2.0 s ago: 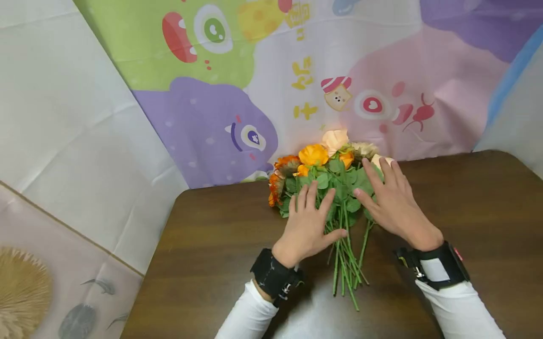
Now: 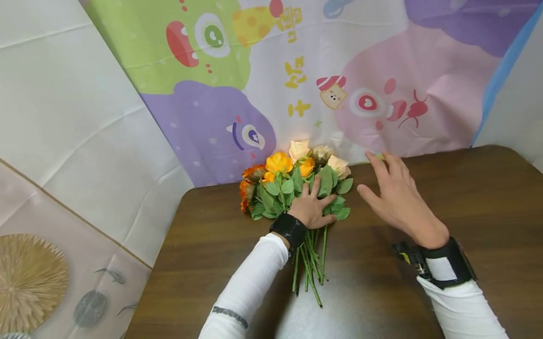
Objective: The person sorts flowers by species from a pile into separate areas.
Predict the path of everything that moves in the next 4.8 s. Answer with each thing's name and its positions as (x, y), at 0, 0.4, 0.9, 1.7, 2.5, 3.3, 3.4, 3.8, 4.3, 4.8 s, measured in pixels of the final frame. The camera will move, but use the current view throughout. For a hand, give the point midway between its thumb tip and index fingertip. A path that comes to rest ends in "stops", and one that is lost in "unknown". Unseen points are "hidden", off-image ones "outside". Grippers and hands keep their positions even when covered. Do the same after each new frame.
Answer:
bunch of mixed flowers: (293, 194) (282, 198) (266, 201) (248, 204) (234, 206) (221, 207) (219, 207) (213, 207) stops
open peach rose: (333, 192) (321, 196) (304, 199) (286, 202) (271, 204) (256, 205) stops
peach rose with drooping petal: (300, 175) (289, 179) (272, 181) (250, 185) (236, 189) (223, 189) (221, 189) (215, 190) stops
orange rose: (304, 186) (292, 190) (276, 192) (258, 196) (243, 199) (231, 199) (229, 199) (223, 199) stops
left hand: (330, 203) (321, 207) (305, 207) (287, 210) (272, 211) (257, 212) unknown
right hand: (356, 170) (355, 171) (352, 175) (347, 209) (347, 211) unknown

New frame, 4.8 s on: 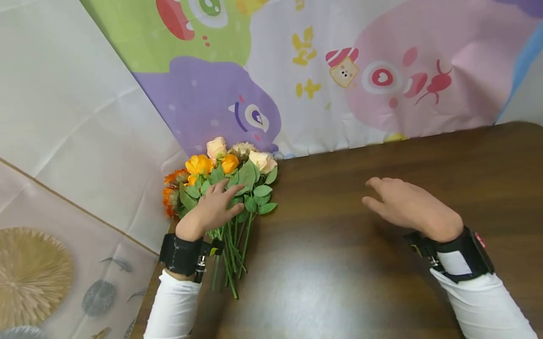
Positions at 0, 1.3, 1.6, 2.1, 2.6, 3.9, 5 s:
open peach rose: (257, 191) (255, 192) (253, 188) (250, 179) (278, 171) (351, 133) hidden
left hand: (243, 195) (252, 227) (248, 224) (256, 212) (294, 212) (259, 195) (265, 200)
right hand: (359, 194) (350, 197) (349, 198) (335, 201) (298, 212) (360, 181) unknown

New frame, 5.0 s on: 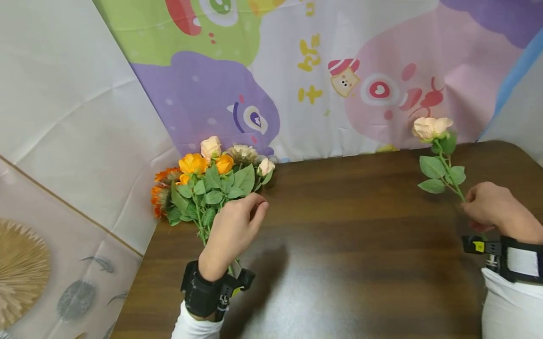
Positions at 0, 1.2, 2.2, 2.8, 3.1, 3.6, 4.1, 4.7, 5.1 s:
peach rosebud on thin stem: (257, 187) (257, 187) (253, 193) (263, 190) (285, 183) (319, 172) (327, 176) (428, 150) (449, 170)
left hand: (265, 203) (254, 204) (238, 225) (246, 225) (261, 218) (292, 217) (312, 229) (297, 218) (300, 220)

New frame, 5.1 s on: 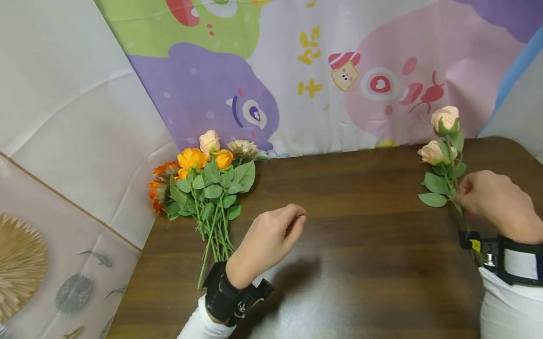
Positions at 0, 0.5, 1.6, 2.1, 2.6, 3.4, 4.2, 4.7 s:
peach rosebud on thin stem: (451, 164) hidden hidden (417, 189) stops
left hand: (301, 215) (301, 216) (275, 209) (223, 218) (223, 218) (216, 214) (223, 212) (220, 206)

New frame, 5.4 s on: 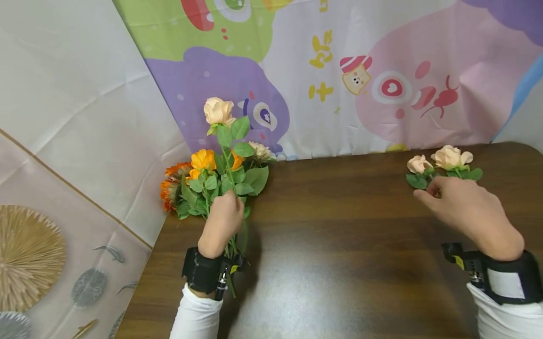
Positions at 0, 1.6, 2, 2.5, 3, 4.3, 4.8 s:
peach rose with drooping petal: (228, 160) (322, 179) (324, 179) (368, 183) (394, 193) (458, 190) (460, 189)
left hand: (239, 202) (318, 233) (319, 228) (311, 219) (310, 219) (311, 224) (310, 224)
right hand: (408, 196) (318, 221) (323, 217) (366, 206) (396, 216) (449, 220) unknown

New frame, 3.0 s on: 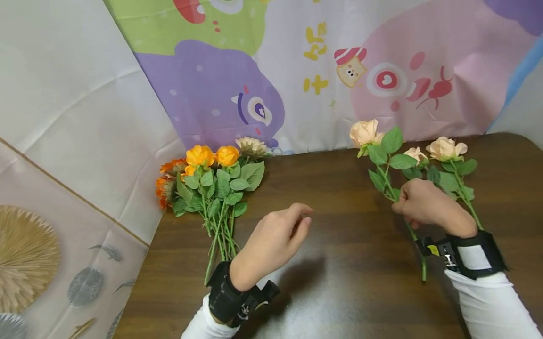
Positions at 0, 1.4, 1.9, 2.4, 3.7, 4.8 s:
peach rose with drooping petal: (389, 186) (454, 181) stops
orange rose: (222, 184) (222, 184) (222, 184) (222, 184) (217, 181) (227, 143)
left hand: (306, 213) (307, 218) (306, 219) (247, 206) (219, 211) (239, 182)
right hand: (392, 209) (444, 211) unknown

